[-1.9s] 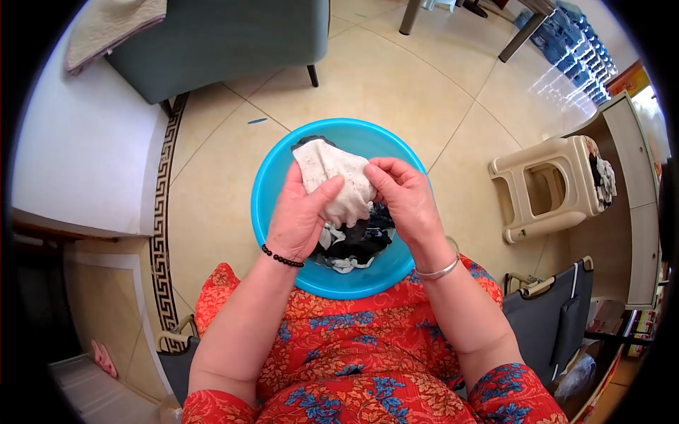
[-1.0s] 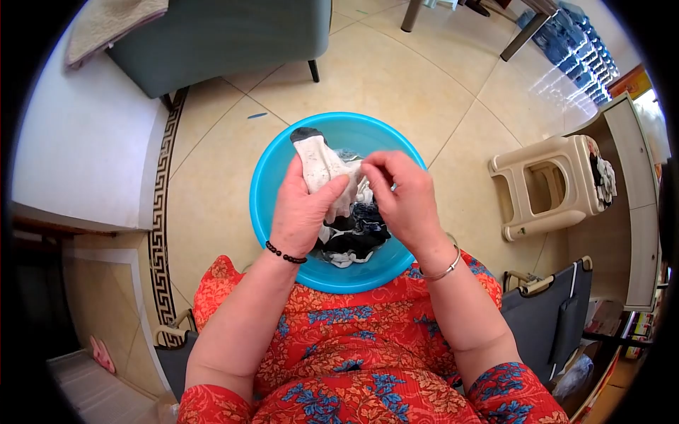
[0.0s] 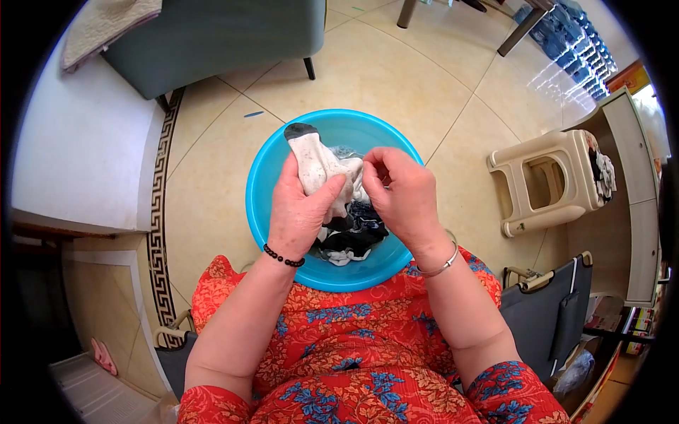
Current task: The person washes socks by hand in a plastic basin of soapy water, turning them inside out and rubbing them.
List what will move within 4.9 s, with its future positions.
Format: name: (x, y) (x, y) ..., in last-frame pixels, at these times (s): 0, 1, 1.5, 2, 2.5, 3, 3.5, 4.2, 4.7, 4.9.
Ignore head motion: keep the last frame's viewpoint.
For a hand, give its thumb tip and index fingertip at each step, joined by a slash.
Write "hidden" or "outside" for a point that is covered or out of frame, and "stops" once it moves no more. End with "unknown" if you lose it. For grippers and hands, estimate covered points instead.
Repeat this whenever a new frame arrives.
white sock with dark gray toe and heel: (320, 165) (324, 160) (323, 163) (330, 165) (329, 165) (328, 168) (336, 173) (320, 166) (308, 160) (312, 163)
left hand: (344, 176)/(325, 143) (341, 181)/(322, 137) (339, 179)/(322, 137) (345, 181)/(333, 146) (343, 182)/(333, 145) (331, 173)/(325, 141) (318, 159)/(322, 140) (337, 175)/(316, 139) (323, 165)/(305, 134) (332, 173)/(313, 138)
right hand: (366, 169)/(370, 166) (370, 161)/(372, 159) (370, 165)/(375, 161) (372, 166)/(377, 164) (371, 167)/(373, 161) (355, 171)/(356, 176) (371, 152)/(364, 161) (370, 156)/(372, 160) (379, 159)/(383, 166) (357, 166)/(362, 162)

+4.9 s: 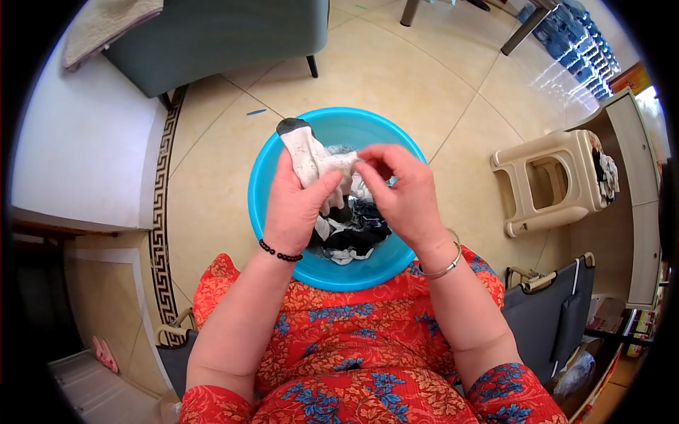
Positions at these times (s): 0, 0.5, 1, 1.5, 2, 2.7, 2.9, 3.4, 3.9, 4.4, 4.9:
white sock with dark gray toe and heel: (316, 162) (328, 165) (322, 166) (322, 165) (353, 174) (321, 176) (309, 175) (272, 176) (276, 185) (292, 198) (330, 205)
left hand: (336, 172)/(316, 136) (350, 181)/(326, 137) (347, 181)/(324, 136) (336, 171)/(321, 139) (323, 164)/(325, 153) (295, 154)/(326, 146) (304, 166)/(307, 141) (259, 168)/(270, 147) (253, 161)/(281, 150) (272, 164)/(292, 160) (322, 181)/(330, 187)
right hand: (362, 166)/(366, 162) (371, 164)/(375, 162) (358, 176)/(362, 172) (380, 152)/(378, 166) (382, 146)/(372, 148) (371, 164)/(368, 167) (353, 165)/(364, 148) (344, 202)/(350, 176) (375, 143)/(367, 162) (407, 133)/(350, 150) (415, 127)/(356, 138)

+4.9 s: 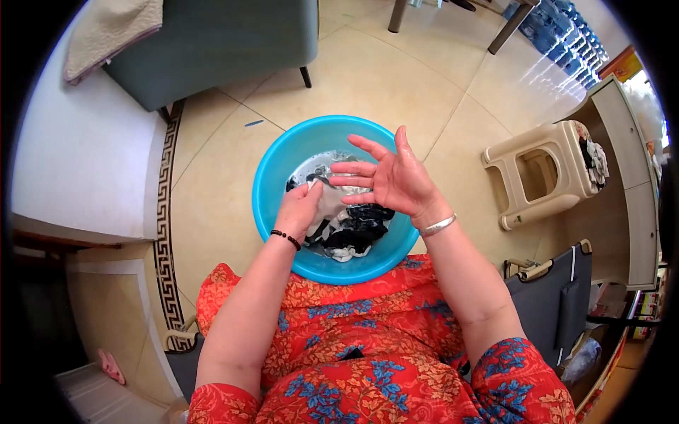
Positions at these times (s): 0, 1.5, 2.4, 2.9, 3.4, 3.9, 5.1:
left hand: (319, 182)/(327, 188) (318, 172)/(335, 174) (335, 201)/(333, 202) (329, 198)/(325, 188) (342, 186)/(340, 181) (277, 168)/(278, 167) (175, 310)/(161, 307)
right hand: (399, 128)/(348, 141) (390, 124)/(354, 147) (373, 141)/(362, 153) (390, 132)/(361, 151) (384, 135)/(359, 151) (366, 171)/(378, 157) (333, 213)/(335, 200)

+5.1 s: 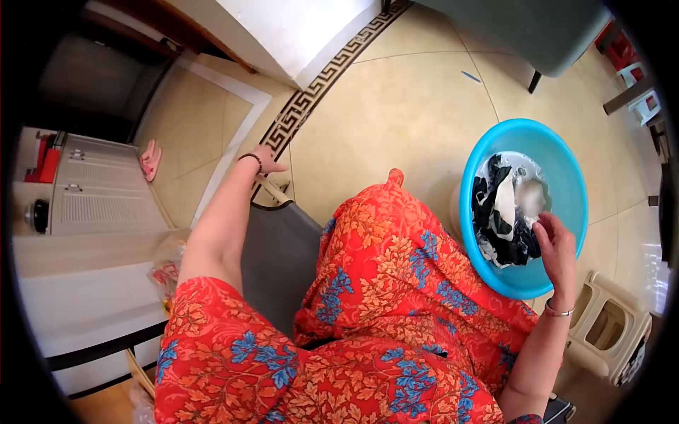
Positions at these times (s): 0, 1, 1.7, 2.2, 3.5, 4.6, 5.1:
white sock with dark gray toe and heel: (505, 202) (505, 202) (505, 202) (505, 202) (529, 207) (533, 220) (522, 218)
left hand: (281, 164)/(266, 150) (246, 171)/(244, 172) (278, 121)/(297, 118) (284, 155)/(284, 144) (575, 196)/(577, 198) (585, 207)/(584, 207) (577, 190)/(573, 202)
right hand: (538, 225)/(542, 216) (531, 240)/(535, 230) (541, 247)/(547, 236) (556, 237)/(560, 227) (577, 231)/(580, 219) (592, 207)/(572, 209) (580, 201)/(573, 202)

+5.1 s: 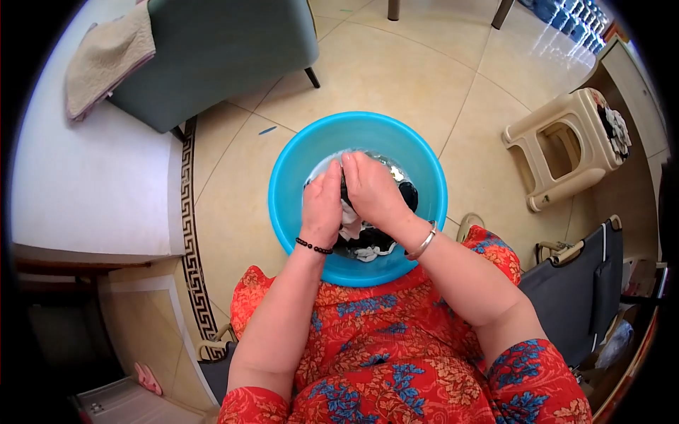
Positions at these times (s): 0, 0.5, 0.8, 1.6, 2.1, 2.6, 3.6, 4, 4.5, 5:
white sock with dark gray toe and heel: (348, 212) (341, 173) (355, 176) (357, 184) (342, 178) (346, 176) (348, 169) (343, 165) stops
left hand: (332, 162)/(352, 164) (312, 163)/(332, 155) (317, 172)/(327, 169) (344, 172)/(356, 168) (332, 167)/(341, 158) (334, 166)/(344, 157) (344, 172)/(349, 161) (350, 175)/(352, 164) (350, 175)/(354, 166) (356, 182)/(355, 176)
right hand: (342, 166)/(346, 168) (345, 181)/(351, 160) (361, 159)/(352, 163) (372, 145)/(354, 154) (359, 164)/(360, 158) (365, 156)/(363, 158) (369, 162)/(370, 159) (365, 166)/(367, 163) (370, 160)/(373, 167) (361, 168)/(364, 164)

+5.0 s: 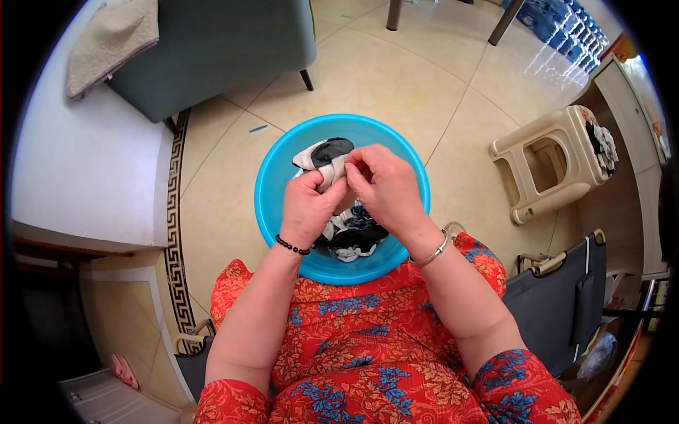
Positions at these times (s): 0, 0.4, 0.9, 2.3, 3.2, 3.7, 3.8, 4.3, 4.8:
white sock with dark gray toe and heel: (331, 166) (344, 173) (345, 174) (338, 171) (351, 177) (340, 180) (342, 178) (342, 177) (345, 181)
left hand: (346, 179)/(345, 174) (343, 175)/(348, 167) (338, 171)/(346, 166) (344, 183)/(347, 178) (344, 180)/(350, 170) (333, 166)/(339, 159) (332, 165)/(337, 156) (333, 173)/(331, 165) (329, 164)/(327, 146)
right hand: (351, 165)/(354, 161) (365, 159)/(362, 165) (361, 155)/(361, 162) (354, 166)/(356, 163) (372, 151)/(374, 153) (368, 154)/(371, 154) (369, 154)/(372, 153) (367, 155)/(368, 158) (368, 153)/(365, 160)

